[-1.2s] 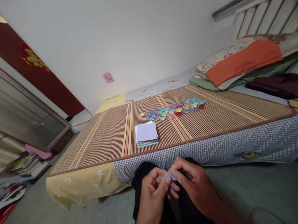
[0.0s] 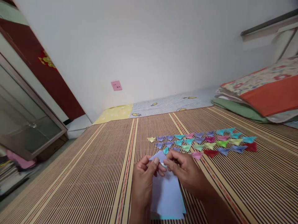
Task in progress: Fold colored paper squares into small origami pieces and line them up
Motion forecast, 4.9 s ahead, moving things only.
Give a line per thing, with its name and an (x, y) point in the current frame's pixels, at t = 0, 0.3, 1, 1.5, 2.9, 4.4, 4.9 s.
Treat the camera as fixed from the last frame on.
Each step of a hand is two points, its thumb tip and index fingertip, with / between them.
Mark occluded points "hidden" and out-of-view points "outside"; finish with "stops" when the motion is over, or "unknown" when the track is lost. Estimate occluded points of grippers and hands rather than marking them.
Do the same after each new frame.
small lavender folded paper piece: (162, 162) (160, 164) (161, 158) (158, 158) (154, 160) (166, 164) (164, 169)
left hand: (159, 157)/(160, 164) (153, 154)/(159, 168) (163, 162)/(161, 151) (159, 160)/(162, 151) (154, 156)/(146, 144) (172, 165)/(175, 177) (169, 169)/(173, 174)
right hand: (164, 160)/(170, 170) (163, 160)/(168, 172) (163, 155)/(163, 165) (161, 155)/(163, 167) (162, 161)/(156, 158) (166, 154)/(169, 162) (162, 158)/(166, 167)

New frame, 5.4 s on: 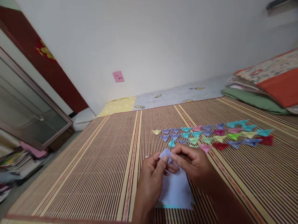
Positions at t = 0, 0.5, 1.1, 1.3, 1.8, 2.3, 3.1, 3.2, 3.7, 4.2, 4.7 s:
small lavender folded paper piece: (166, 155) (168, 157) (159, 159) (159, 160) (161, 158) (160, 155) (163, 151) (164, 151) (166, 152) (164, 154) (165, 148)
left hand: (169, 155)/(176, 162) (169, 155)/(172, 166) (157, 149)/(159, 161) (158, 150)/(160, 162) (160, 150)/(161, 162) (164, 153)/(166, 161) (163, 150)/(167, 150) (163, 150)/(168, 151) (165, 151)/(170, 154) (164, 151)/(163, 157) (160, 147)/(161, 146)
right hand: (171, 155)/(173, 163) (172, 152)/(171, 158) (167, 161)/(160, 159) (163, 161)/(158, 161) (164, 156)/(163, 161) (164, 154)/(165, 160) (165, 151)/(165, 152) (165, 150)/(165, 152) (168, 151)/(168, 154) (167, 152)/(168, 159) (171, 149)/(170, 154)

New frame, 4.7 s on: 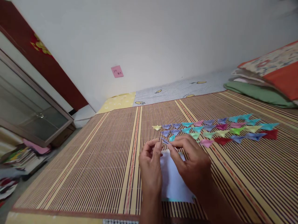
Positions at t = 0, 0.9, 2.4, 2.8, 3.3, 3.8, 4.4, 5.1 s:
small lavender folded paper piece: (165, 142) (165, 151) (163, 151) (162, 151) (162, 148) (165, 148) (166, 150) (164, 149)
left hand: (160, 142)/(161, 141) (166, 147)/(168, 155) (168, 151)/(172, 156) (166, 149)/(169, 156) (163, 147)/(168, 151) (167, 146)/(169, 156) (167, 149)/(169, 160) (163, 147)/(162, 155)
right hand: (171, 144)/(170, 149) (168, 147)/(170, 153) (167, 150)/(170, 156) (168, 150)/(169, 155) (166, 149)/(168, 155) (170, 148)/(172, 154) (168, 149)/(169, 156) (166, 148)/(168, 158)

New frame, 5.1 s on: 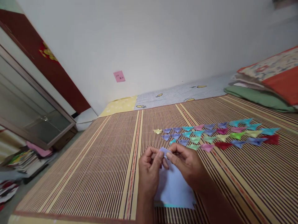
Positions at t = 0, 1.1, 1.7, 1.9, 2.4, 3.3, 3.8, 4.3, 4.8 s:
small lavender folded paper piece: (164, 153) (164, 156) (167, 159) (167, 156) stops
left hand: (164, 151)/(163, 159) (163, 154)/(160, 156) (167, 156)/(167, 161) (168, 156)/(168, 161) (167, 154)/(168, 160) (166, 154)/(168, 158) (166, 155)/(168, 159) (167, 152)/(166, 156) (165, 151)/(162, 154)
right hand: (166, 153)/(169, 162) (171, 153)/(168, 152) (172, 152)/(171, 158) (171, 152)/(170, 158) (175, 151)/(173, 157) (175, 150)/(172, 155) (175, 151)/(170, 156) (179, 148)/(175, 153) (178, 148)/(174, 152)

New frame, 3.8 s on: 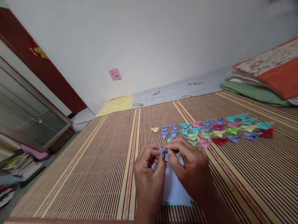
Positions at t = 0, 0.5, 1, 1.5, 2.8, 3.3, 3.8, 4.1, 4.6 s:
left hand: (163, 154)/(165, 158) (164, 151)/(162, 155) (161, 150)/(158, 153) (162, 151)/(163, 153) (163, 156)/(170, 155) (164, 155)/(172, 158) (163, 154)/(166, 155) (164, 153)/(166, 155) (163, 153)/(163, 155)
right hand: (171, 149)/(166, 154) (175, 146)/(171, 151) (175, 147)/(170, 151) (171, 150)/(169, 154) (174, 151)/(172, 156) (174, 152)/(173, 158) (176, 150)/(175, 156) (172, 151)/(171, 157) (171, 150)/(170, 158)

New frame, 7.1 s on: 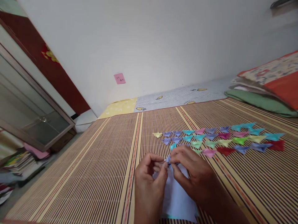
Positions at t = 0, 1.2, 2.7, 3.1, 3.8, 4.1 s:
small lavender folded paper piece: (168, 161) (168, 166) (171, 159) (172, 160) (171, 168) (162, 157)
left hand: (166, 163)/(164, 164) (167, 168)/(172, 168) (167, 164)/(174, 165) (170, 163)/(175, 164) (181, 172)/(177, 164) (162, 154)/(159, 152)
right hand: (175, 161)/(172, 168) (175, 164)/(172, 171) (184, 160)/(181, 164) (185, 159)/(182, 165) (178, 162)/(174, 169) (177, 161)/(174, 160)

